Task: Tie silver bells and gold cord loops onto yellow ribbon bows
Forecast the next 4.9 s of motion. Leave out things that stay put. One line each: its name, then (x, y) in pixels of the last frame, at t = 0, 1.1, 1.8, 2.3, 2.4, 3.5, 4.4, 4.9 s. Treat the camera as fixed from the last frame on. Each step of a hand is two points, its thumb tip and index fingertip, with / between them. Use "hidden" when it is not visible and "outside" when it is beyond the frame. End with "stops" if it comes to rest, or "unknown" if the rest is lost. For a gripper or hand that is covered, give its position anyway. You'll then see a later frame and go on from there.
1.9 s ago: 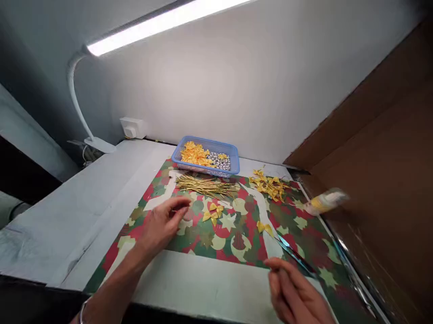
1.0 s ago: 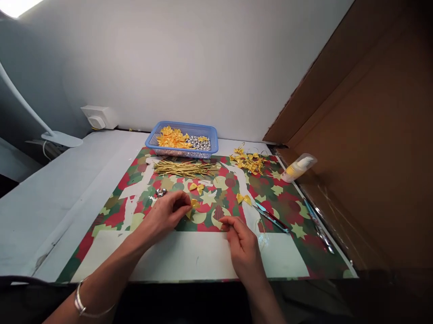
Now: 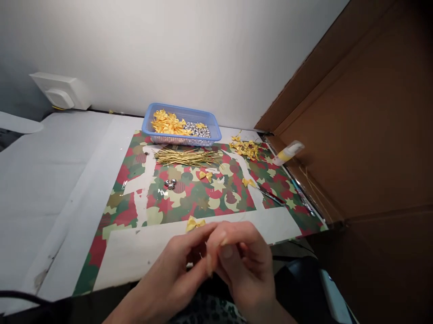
needle with yellow thread: hidden (270, 311) (262, 255) (239, 225) (241, 224) hidden hidden hidden
left hand: (218, 257)/(229, 243) (194, 301)/(201, 305) (197, 236)/(198, 242) (188, 221)/(195, 222) (187, 215)/(191, 221) (206, 240)/(210, 250) (204, 244)/(191, 258) (207, 242)/(189, 247)
right hand: (228, 243)/(218, 248) (303, 267)/(290, 259) (320, 241)/(316, 234) (341, 227)/(340, 224) (332, 218)/(339, 218) (329, 202)/(335, 198) (314, 206)/(316, 198) (311, 210)/(309, 203)

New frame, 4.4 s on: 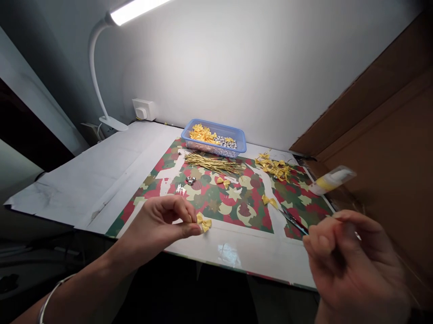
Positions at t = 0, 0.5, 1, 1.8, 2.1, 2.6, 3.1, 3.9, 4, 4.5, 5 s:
yellow ribbon bow: (204, 222) (204, 222) (204, 222) (204, 222) (204, 222) (206, 226) (219, 236) (222, 240) (222, 241) (222, 252) (226, 242)
needle with yellow thread: hidden hidden hidden hidden hidden (223, 248) (283, 241) (280, 244) (280, 244) (279, 242) (281, 245)
left hand: (201, 227)/(185, 230) (203, 225)/(187, 221) (201, 236)/(188, 231) (198, 250)/(189, 246) (200, 247)/(194, 248) (202, 219)/(201, 224) (220, 227)/(216, 230) (210, 212)/(214, 226) (214, 218)/(218, 229) (205, 246)/(218, 257) (218, 234)/(224, 234)
right hand: (333, 223)/(339, 216) (330, 230)/(331, 222) (339, 224)/(353, 220) unknown

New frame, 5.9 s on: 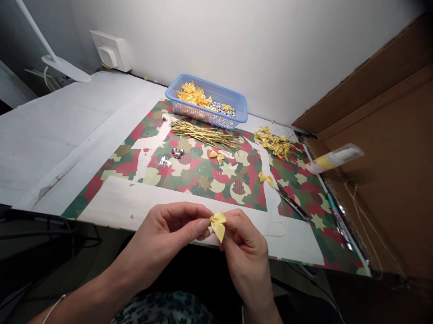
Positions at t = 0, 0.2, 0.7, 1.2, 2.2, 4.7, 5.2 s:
yellow ribbon bow: (216, 224) (217, 226) (219, 232) (219, 235) (222, 238) (201, 202) (196, 202)
left hand: (211, 220)/(215, 219) (211, 221)/(215, 221) (215, 224)/(219, 226) (214, 227)/(218, 228) (219, 229)/(228, 225) (195, 198)/(200, 197) (177, 158)/(186, 158)
right hand: (218, 222)/(208, 222) (218, 224)/(209, 224) (218, 228)/(211, 229) (221, 229)/(209, 228) (218, 229)/(213, 229) unknown

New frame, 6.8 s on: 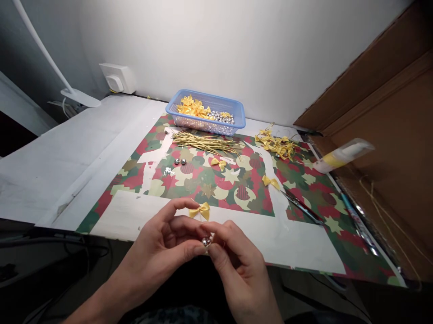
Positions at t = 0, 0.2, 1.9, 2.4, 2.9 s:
yellow ribbon bow: (200, 211) (200, 211) (204, 231) (210, 247) (212, 246)
small silver bell: (206, 241) (207, 253) (203, 227) (208, 236) (207, 231)
left hand: (205, 240)/(199, 205) (208, 254)/(203, 210) (196, 224)/(204, 226) (203, 232)/(212, 231) (197, 239)/(213, 248)
right hand: (211, 241)/(198, 230) (209, 246)/(202, 256) unknown

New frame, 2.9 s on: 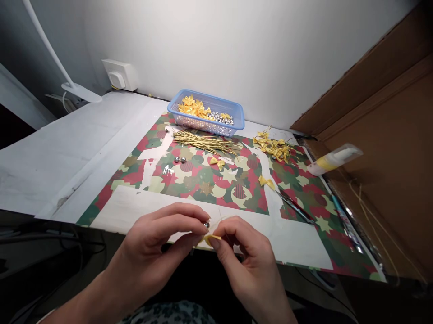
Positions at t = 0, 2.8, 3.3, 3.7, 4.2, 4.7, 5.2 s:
yellow ribbon bow: (210, 238) (222, 224) (230, 235) (226, 233) (224, 226) (218, 225) (217, 225)
needle with yellow thread: (220, 215) hidden hidden hidden (236, 233) hidden hidden
small silver bell: (206, 225) (216, 232) (219, 242) (215, 254) (221, 247) stops
left hand: (196, 232)/(212, 239) (207, 225)/(223, 228) (210, 234)/(229, 236) (218, 235)/(225, 228) (218, 229)/(225, 218) (212, 225)/(218, 212) (211, 226)/(217, 217)

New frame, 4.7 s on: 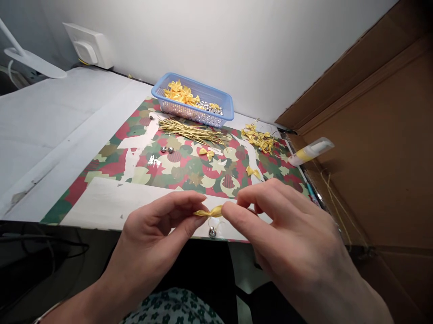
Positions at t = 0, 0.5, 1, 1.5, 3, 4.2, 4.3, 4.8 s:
left hand: (203, 213)/(210, 200) (202, 215)/(209, 205) (202, 215)/(211, 206) (200, 215)/(209, 207) (201, 213)/(207, 214) (200, 215)/(210, 223) (202, 215)/(209, 218) (210, 213)/(209, 216)
right hand: (245, 202)/(224, 211) (241, 207)/(226, 214) (242, 207)/(227, 213) (243, 208)/(226, 215) (232, 207)/(222, 207) (231, 209)/(221, 212) (231, 210)/(221, 211) (234, 216)/(223, 215)

